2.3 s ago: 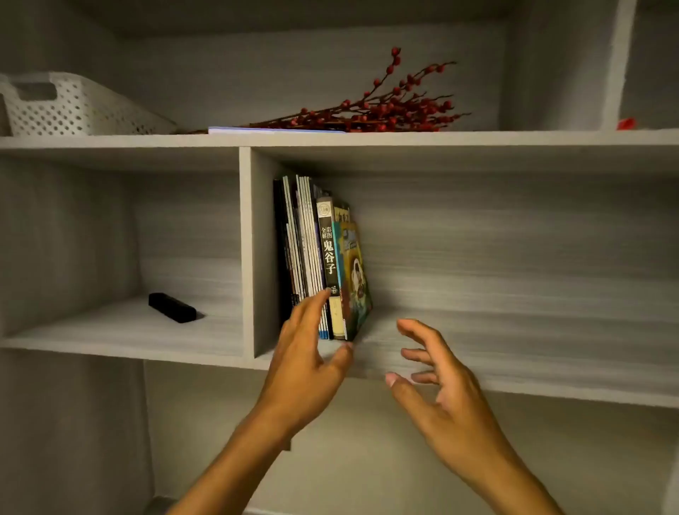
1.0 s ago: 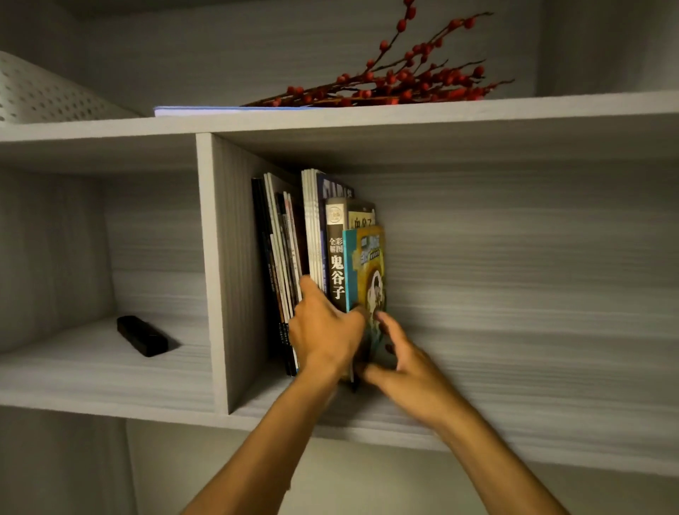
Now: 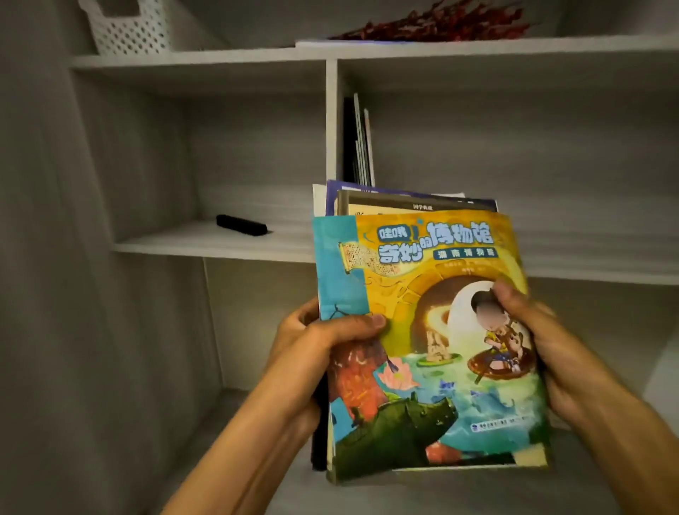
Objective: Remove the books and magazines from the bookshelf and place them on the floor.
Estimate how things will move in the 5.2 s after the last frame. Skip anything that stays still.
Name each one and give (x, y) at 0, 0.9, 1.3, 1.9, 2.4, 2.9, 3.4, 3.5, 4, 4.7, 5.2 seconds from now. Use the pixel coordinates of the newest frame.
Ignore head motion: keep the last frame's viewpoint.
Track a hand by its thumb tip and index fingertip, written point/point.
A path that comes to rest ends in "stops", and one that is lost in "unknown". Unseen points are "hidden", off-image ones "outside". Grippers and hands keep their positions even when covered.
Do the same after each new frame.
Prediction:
stack of books with colorful yellow cover: (426, 334) hidden hidden outside outside outside stops

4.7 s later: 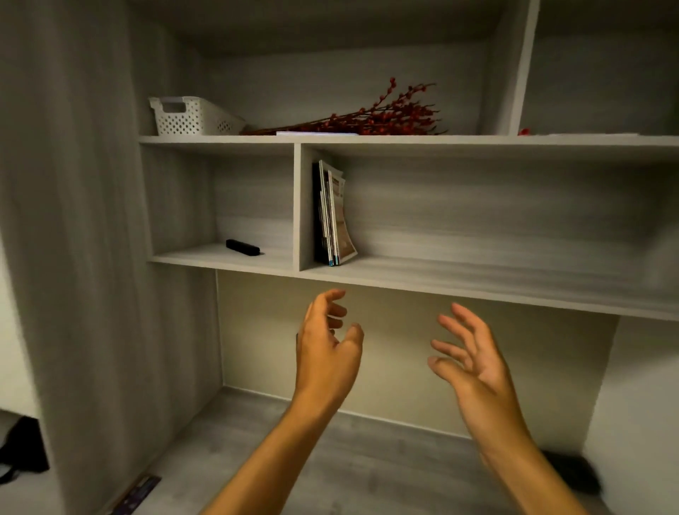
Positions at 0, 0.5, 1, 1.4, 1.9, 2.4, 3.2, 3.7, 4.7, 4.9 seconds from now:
stack of magazines with pink and white cover: (333, 214) (333, 214) (331, 212) (330, 215) (351, 218) (413, 270) outside outside outside outside
left hand: (357, 324)/(347, 287) (344, 270)/(335, 250) (344, 246)/(321, 236) (340, 238)/(328, 235) (346, 245)/(337, 235) (389, 296)/(383, 284) outside outside outside outside
right hand: (428, 354)/(445, 302) (404, 277)/(394, 254) (394, 260)/(399, 240) (395, 267)/(401, 250) (379, 246)/(397, 226) (437, 267)/(449, 259) outside outside outside outside

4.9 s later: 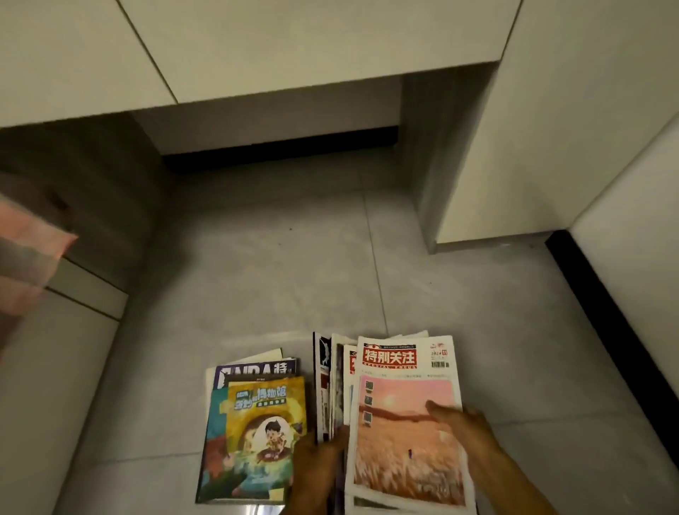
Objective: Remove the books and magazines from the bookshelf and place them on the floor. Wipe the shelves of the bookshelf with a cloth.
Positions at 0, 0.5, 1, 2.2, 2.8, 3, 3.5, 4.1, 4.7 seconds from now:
stack of magazines with pink and white cover: (398, 427) (381, 410) (366, 419) hidden hidden hidden hidden hidden hidden
left hand: (357, 432)/(346, 426) (349, 418)/(334, 404) (318, 335)/(308, 308) unknown
right hand: (423, 408)/(428, 407) (412, 382)/(410, 381) (379, 333)/(373, 305) unknown

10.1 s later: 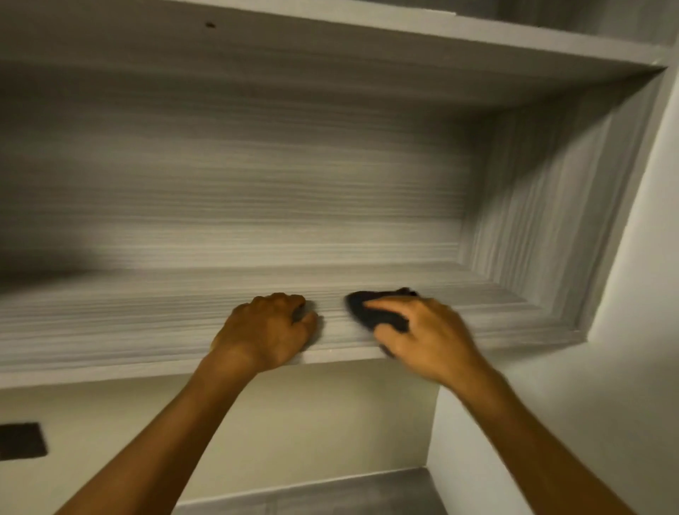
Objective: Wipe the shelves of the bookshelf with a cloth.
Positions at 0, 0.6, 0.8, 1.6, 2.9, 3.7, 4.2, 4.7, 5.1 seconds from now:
dark gray cloth: (384, 315) (385, 329) (375, 334) (390, 325) (332, 277) (265, 295) (285, 283) (312, 312) (304, 323)
left hand: (319, 309)/(308, 294) (320, 313)/(311, 308) (282, 314)/(283, 301) (244, 318)/(239, 297) (170, 334)/(203, 307) (167, 331)/(198, 303) (166, 326)/(195, 299) (166, 319)/(190, 300) (153, 324)/(175, 304)
right hand: (375, 328)/(362, 300) (363, 339)/(370, 317) (361, 349)/(363, 321) (377, 323)/(363, 308) (303, 277)/(308, 275) (248, 299)/(248, 286) (263, 284)/(270, 274) (286, 313)/(296, 311) (299, 312)/(291, 300)

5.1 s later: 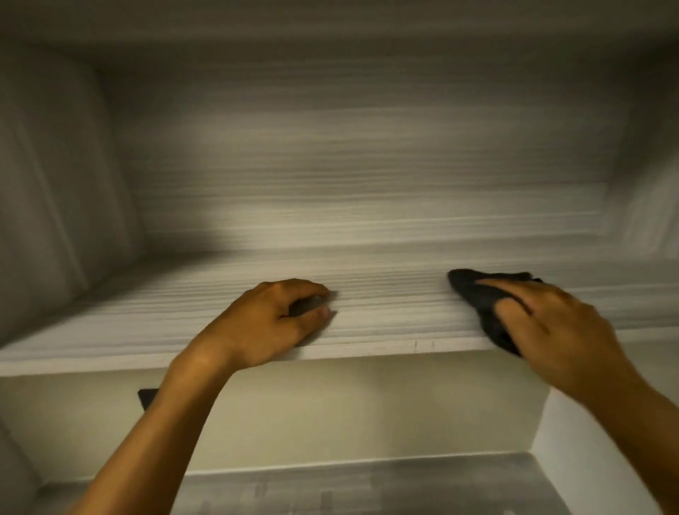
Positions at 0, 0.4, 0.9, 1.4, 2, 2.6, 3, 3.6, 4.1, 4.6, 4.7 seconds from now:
dark gray cloth: (494, 304) (358, 307) (324, 272) (379, 255) (387, 284) (401, 321) (312, 328) (216, 292) (284, 261) (304, 255) (267, 262)
left hand: (333, 304)/(338, 283) (319, 300)/(321, 295) (255, 306)/(267, 280) (257, 306)/(270, 277) (260, 312)/(272, 283) (257, 313)/(268, 286) (186, 319)/(206, 289) (156, 327)/(193, 290) (144, 327)/(184, 289) (151, 325)/(185, 288) (149, 321)/(179, 294)
right hand: (499, 293)/(464, 278) (362, 299)/(347, 276) (315, 278)/(301, 257) (355, 261)/(345, 240) (360, 288)/(350, 265) (370, 361)/(372, 310) (313, 350)/(301, 300) (208, 301)/(196, 275) (260, 267)/(277, 266) (277, 263)/(286, 259) (247, 268)/(255, 261)

